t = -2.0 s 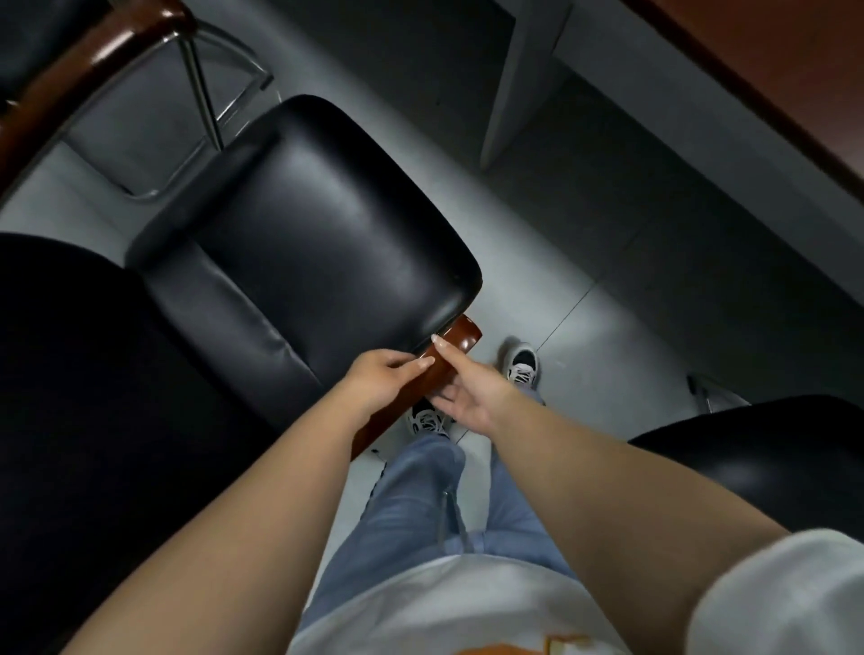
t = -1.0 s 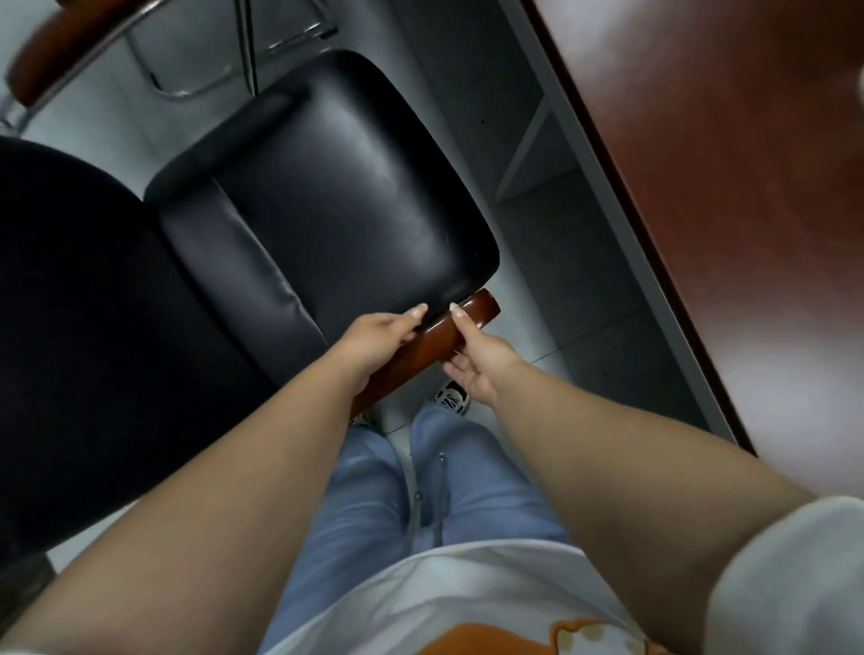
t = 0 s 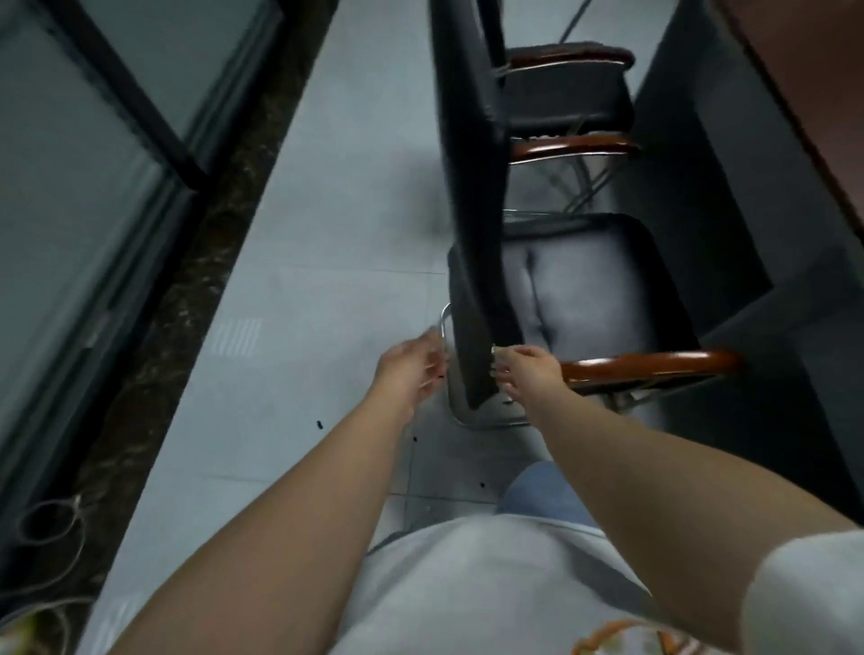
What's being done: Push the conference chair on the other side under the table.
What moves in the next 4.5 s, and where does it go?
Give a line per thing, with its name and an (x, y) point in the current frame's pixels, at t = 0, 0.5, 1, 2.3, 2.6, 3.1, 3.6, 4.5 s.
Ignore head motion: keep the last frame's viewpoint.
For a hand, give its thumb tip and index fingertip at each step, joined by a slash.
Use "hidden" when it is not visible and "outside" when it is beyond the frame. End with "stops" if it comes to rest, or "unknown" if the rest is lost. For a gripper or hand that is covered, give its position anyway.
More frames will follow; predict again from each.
black conference chair with wooden armrests: (540, 270) (540, 270) (540, 270) (540, 270) (540, 270) (540, 270) (540, 270) (585, 272)
left hand: (439, 329)/(448, 345) (172, 298)/(192, 302) (191, 100)/(205, 106) outside outside outside (604, 91)/(595, 107) (677, 161)/(662, 169)
right hand: (492, 350)/(492, 355) (245, 290)/(255, 302) (237, 93)/(246, 122) outside outside (617, 20)/(605, 35) (610, 102)/(597, 111) (671, 152)/(630, 178)

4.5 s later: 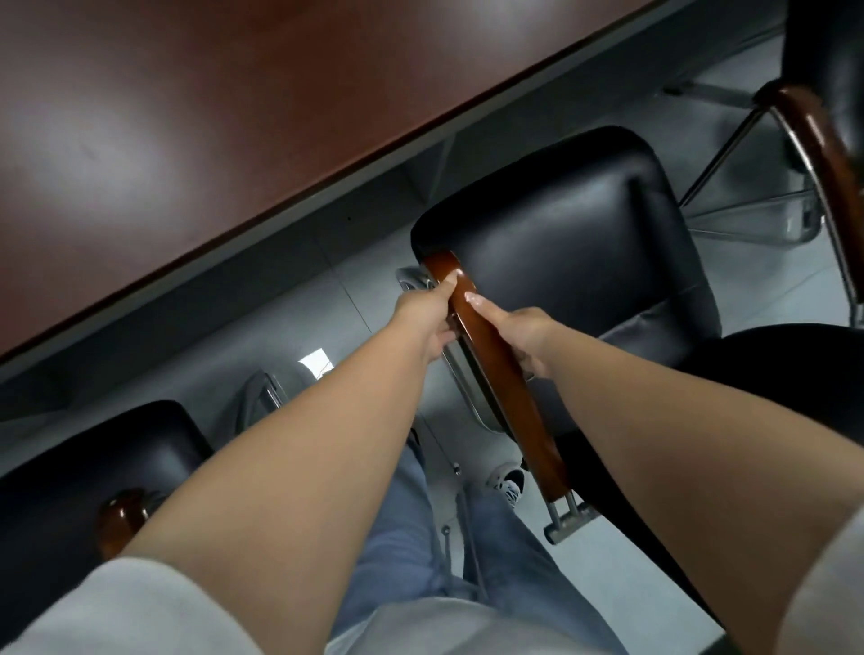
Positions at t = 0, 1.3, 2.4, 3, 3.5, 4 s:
black conference chair with wooden armrests: (628, 317) (680, 393) (680, 393) (742, 403) (775, 436) (812, 449)
left hand: (460, 273)/(466, 291) (545, 616)/(559, 601) unknown
right hand: (461, 291)/(482, 332) (555, 573)/(534, 583) unknown

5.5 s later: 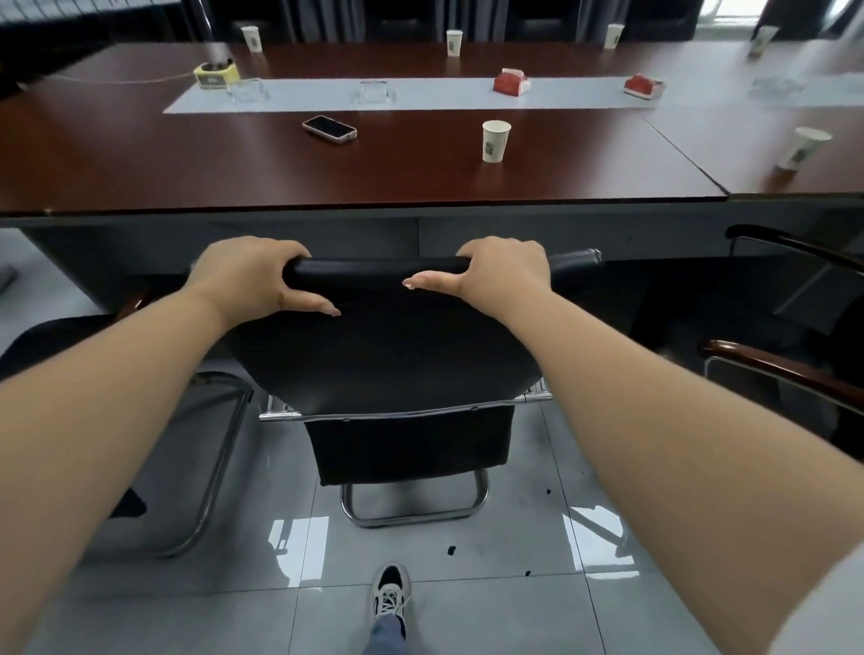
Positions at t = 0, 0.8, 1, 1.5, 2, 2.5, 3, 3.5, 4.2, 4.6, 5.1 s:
black conference chair with wooden armrests: (402, 371) (404, 372) (423, 363) stops
black conference chair with wooden armrests: (783, 338) (783, 338) (783, 338) (783, 338) (783, 338) (783, 338) (783, 338) (783, 338) (845, 310) (805, 275) (731, 248)
left hand: (340, 306)/(309, 265) (349, 300)/(312, 254) (374, 298)/(333, 235) (514, 369)/(520, 337) (715, 359)/(719, 375) (811, 265)/(822, 279) (797, 263)/(806, 271) (776, 336)/(790, 342) (748, 352)/(750, 359) (724, 331)/(723, 341) (633, 263)/(617, 278)
right hand: (406, 273)/(457, 260) (406, 294)/(436, 260) (435, 307)/(447, 238) (551, 341)/(550, 347) (743, 366)/(744, 375) (826, 295)/(827, 303) outside (836, 331)/(845, 337) (771, 361)/(800, 392) (746, 336)/(771, 372) (646, 272)/(644, 310)

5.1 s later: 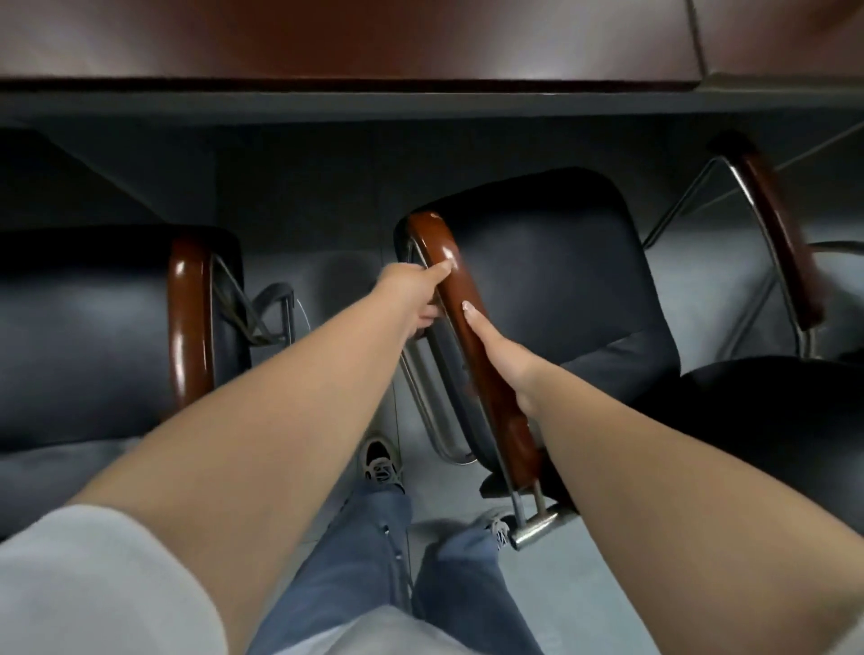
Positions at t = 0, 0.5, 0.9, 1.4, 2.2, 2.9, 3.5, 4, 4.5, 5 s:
black conference chair with wooden armrests: (621, 338) (563, 350) (570, 378) (561, 397) (647, 458) stops
left hand: (453, 260)/(432, 271) (375, 271)/(365, 279) (426, 415)/(428, 424) (432, 449)/(434, 481) (241, 431)/(284, 437) unknown
right hand: (463, 305)/(462, 354) (388, 317)/(402, 355) (428, 407)/(434, 438) (420, 424)/(433, 451) (331, 417)/(332, 419) unknown

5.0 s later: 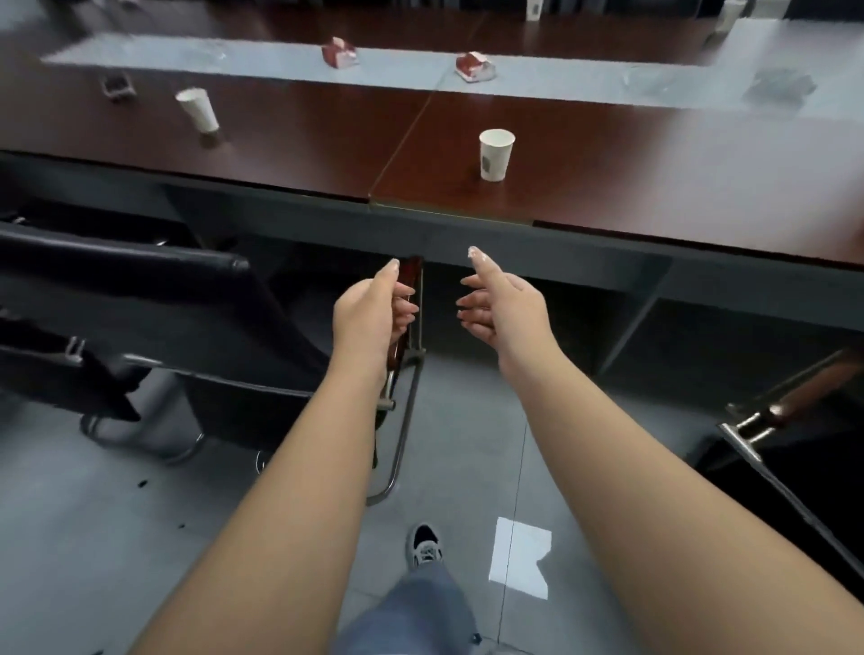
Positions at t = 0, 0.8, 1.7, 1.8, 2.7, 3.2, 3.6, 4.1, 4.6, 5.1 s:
black conference chair with wooden armrests: (229, 344) (229, 344) (293, 347) (293, 353) (310, 397) (282, 390) stops
left hand: (393, 260)/(411, 289) (360, 272)/(372, 281) (380, 327)/(385, 354) (380, 332)/(384, 360) (414, 366)/(417, 396) (384, 323)/(389, 332) (381, 360)/(396, 362) (131, 459)/(167, 450) outside outside/(10, 222)
right hand: (469, 249)/(460, 281) (416, 241)/(422, 262) (385, 298)/(392, 314) (387, 302)/(394, 321) (428, 341)/(436, 358) (414, 318)/(422, 338) (388, 330)/(392, 351) (190, 411)/(207, 442) outside (97, 279)/(182, 321)

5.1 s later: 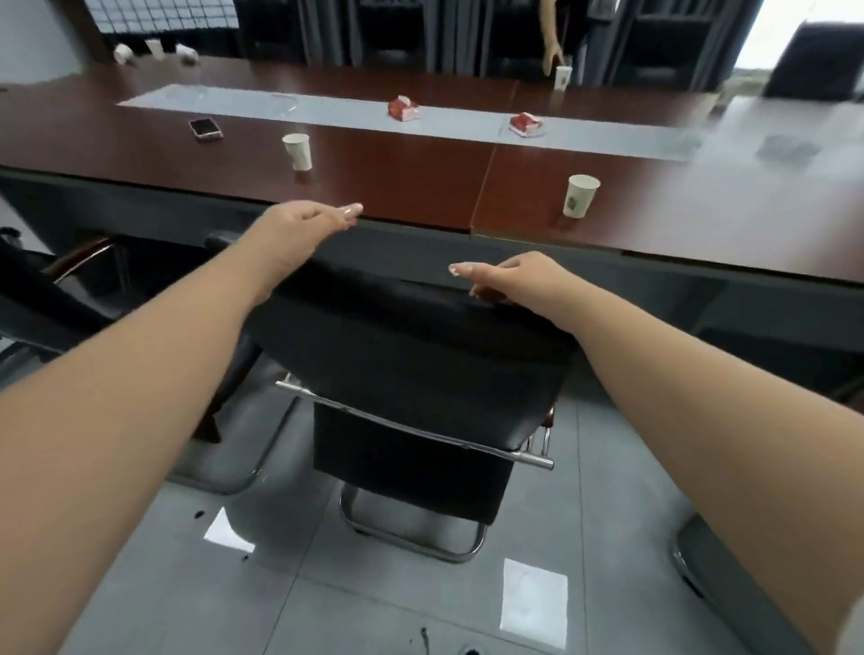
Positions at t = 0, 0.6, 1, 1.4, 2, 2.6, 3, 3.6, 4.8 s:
black conference chair with wooden armrests: (412, 385) (411, 389) (410, 393) (434, 386) (445, 379) (446, 388) (457, 377) (432, 349) (449, 357)
left hand: (362, 207)/(366, 219) (297, 294)/(335, 276) (309, 283)/(328, 253) (378, 269)/(364, 246) (397, 267)/(380, 243) (392, 282)/(375, 253) (432, 258)/(402, 244) (388, 211)/(370, 208) (400, 217)/(394, 206)
right hand: (451, 262)/(472, 305) (412, 302)/(469, 326) (411, 320)/(473, 306) (476, 307)/(526, 285) (485, 294)/(536, 293) (478, 315)/(540, 306) (521, 289)/(570, 280) (468, 244)/(524, 244) (511, 255)/(533, 231)

